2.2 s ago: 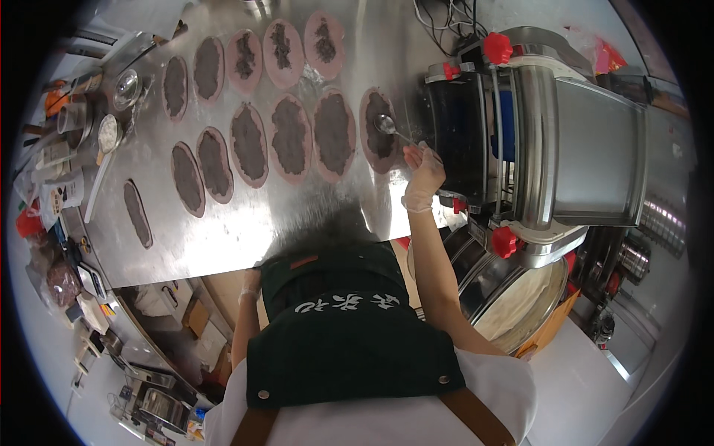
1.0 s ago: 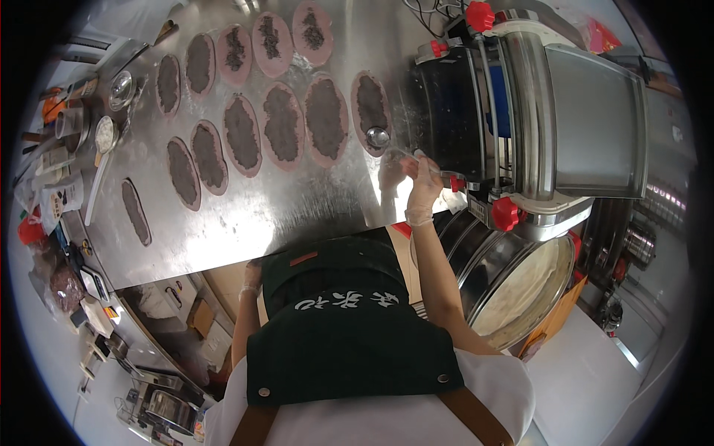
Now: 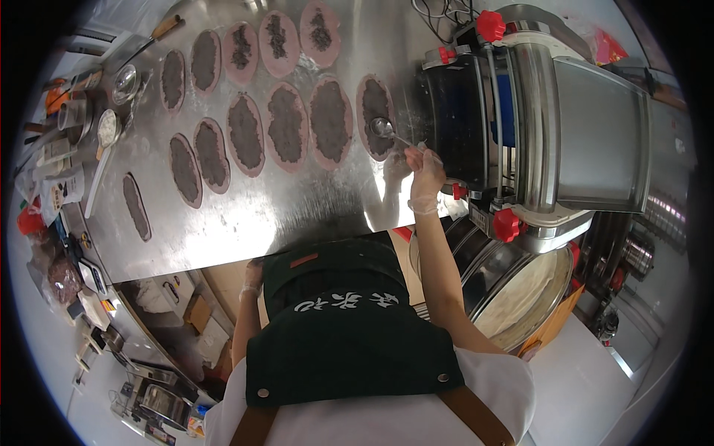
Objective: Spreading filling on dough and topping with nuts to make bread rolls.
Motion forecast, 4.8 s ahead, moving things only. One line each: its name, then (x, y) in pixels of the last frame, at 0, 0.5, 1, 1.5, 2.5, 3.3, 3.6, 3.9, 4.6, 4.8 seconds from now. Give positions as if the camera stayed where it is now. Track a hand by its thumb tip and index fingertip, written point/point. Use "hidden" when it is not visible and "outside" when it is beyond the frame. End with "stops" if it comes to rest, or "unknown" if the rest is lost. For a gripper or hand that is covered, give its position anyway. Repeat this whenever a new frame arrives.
metal spoon: (402, 139) (401, 114) (399, 116) (396, 108) (403, 143) (393, 162) (405, 142) (401, 141) (396, 108) (371, 67)
left hand: (264, 260)/(264, 257) (265, 261)/(267, 256) (265, 262)/(266, 257) (267, 263)/(268, 256) (264, 260)/(266, 257) (259, 257)/(258, 255) (260, 254)/(260, 255) (262, 259)/(264, 257) (251, 268)/(252, 269) (260, 211)/(258, 214)
right hand: (429, 150)/(420, 145) (431, 129)/(422, 125) (426, 126)/(418, 124) (417, 110)/(412, 111) (429, 157)/(422, 152) (413, 182)/(406, 176) (431, 162)/(424, 155) (428, 154)/(419, 148) (428, 120)/(419, 116) (401, 72)/(394, 71)

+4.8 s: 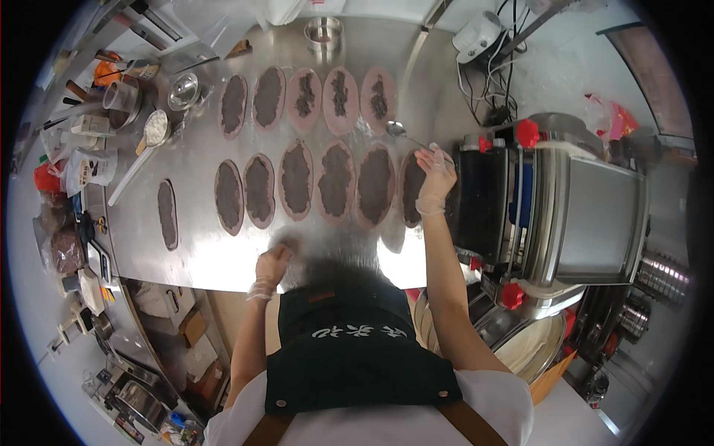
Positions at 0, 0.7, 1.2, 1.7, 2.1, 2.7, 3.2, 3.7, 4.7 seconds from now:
metal spoon: (415, 142) (401, 93) (401, 86) (402, 103) (403, 103) (403, 129) (394, 116) (400, 119) (404, 119)
left hand: (291, 252)/(288, 254) (317, 239)/(312, 243) stops
right hand: (441, 151)/(434, 148) (422, 96)/(418, 96) (421, 87)/(416, 88) (423, 108)/(418, 109) (425, 107)/(420, 106) (426, 135)/(420, 133) (417, 121)/(412, 121) (424, 125)/(418, 124) (433, 129)/(426, 127)

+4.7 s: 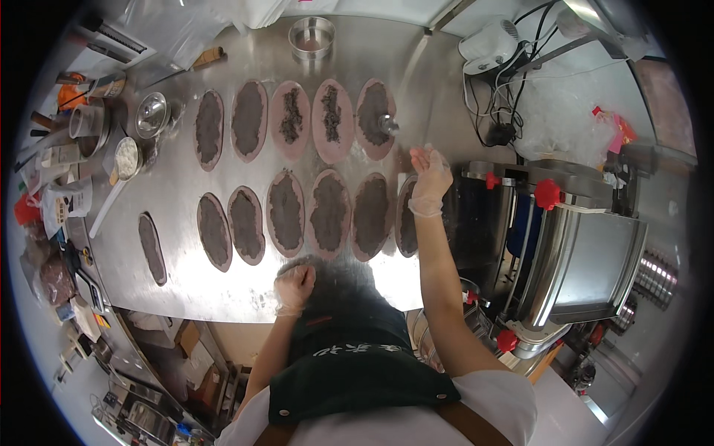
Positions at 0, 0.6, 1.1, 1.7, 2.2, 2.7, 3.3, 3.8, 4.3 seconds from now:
metal spoon: (405, 138) (398, 147) (408, 137) (404, 145) (410, 113) (406, 105) (401, 117) (379, 107) (364, 101)
left hand: (310, 267)/(306, 274) (310, 268)/(307, 273) (310, 268)/(307, 273) (309, 267)/(306, 275) (310, 267)/(307, 274) (310, 268)/(307, 274) (310, 269)/(307, 276) (292, 273)/(293, 276) (237, 273)/(241, 276)
right hand: (437, 152)/(428, 148) (426, 159)/(420, 155) (436, 149)/(430, 145) (435, 156)/(428, 150) (439, 121)/(430, 118) (434, 113)/(426, 111) (429, 120)/(420, 119) (407, 111)/(400, 110) (389, 104)/(384, 103)

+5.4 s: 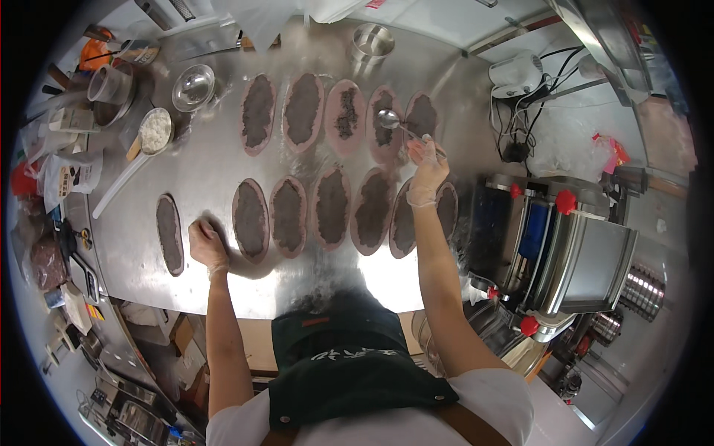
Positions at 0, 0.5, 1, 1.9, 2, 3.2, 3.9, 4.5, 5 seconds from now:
metal spoon: (408, 132) (409, 129) (408, 156) (404, 112) (405, 110) (406, 126) (422, 136) (412, 135) (409, 140)
right hand: (430, 143)/(425, 139) (434, 138)/(426, 136) (434, 168)/(427, 164) (428, 121)/(422, 118) (429, 117)/(423, 115) (429, 133)/(423, 133) (445, 151)/(437, 148) (420, 152)/(422, 146) (425, 159)/(424, 153)

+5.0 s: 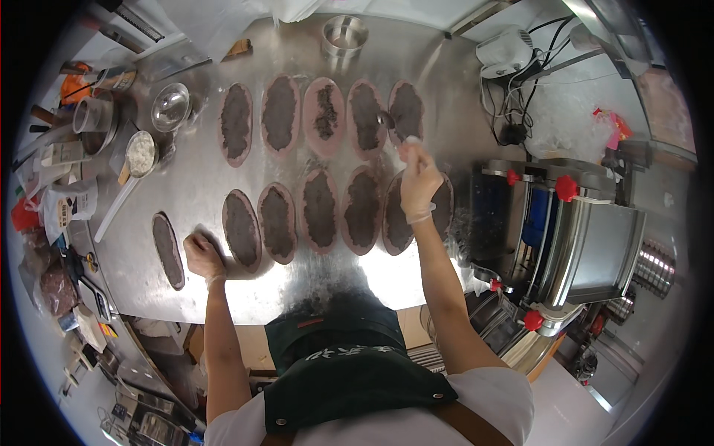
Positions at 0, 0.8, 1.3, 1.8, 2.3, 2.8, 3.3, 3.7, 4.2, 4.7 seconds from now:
metal spoon: (396, 133) (404, 159) (395, 158) (388, 134) (392, 128) (358, 120) (358, 101) (352, 99) (361, 99) (356, 122)
right hand: (414, 151)/(413, 145) (432, 167)/(427, 163) (424, 167)/(417, 164) (415, 141)/(409, 136) (419, 139)/(412, 135) (382, 126)/(377, 126) (385, 105)/(380, 106) (377, 96)/(372, 97) (389, 103)/(382, 103) (383, 130)/(377, 125)

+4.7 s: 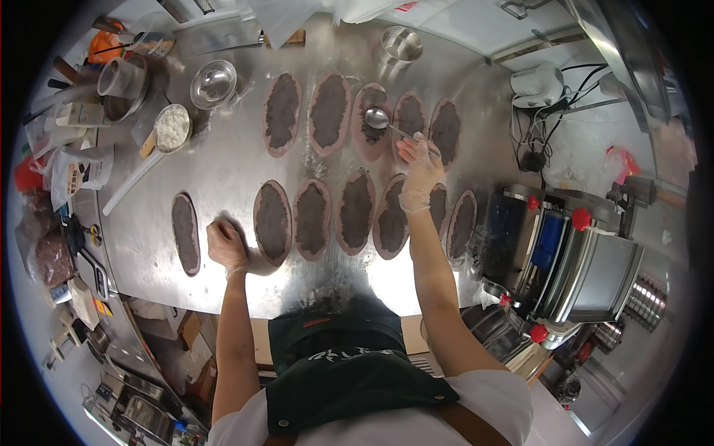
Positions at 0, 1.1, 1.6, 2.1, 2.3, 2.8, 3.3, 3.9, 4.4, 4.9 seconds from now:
metal spoon: (399, 132) (405, 143) (395, 141) (394, 133) (402, 121) (396, 151) (401, 151) (397, 145) (396, 127) (402, 128)
right hand: (425, 143)/(419, 138) (430, 153)/(424, 149) (421, 150)/(415, 145) (417, 140)/(411, 135) (428, 132)/(421, 127) (424, 165)/(415, 161) (426, 163)/(419, 157) (425, 153)/(418, 147) (419, 136)/(411, 132) (429, 140)/(422, 135)

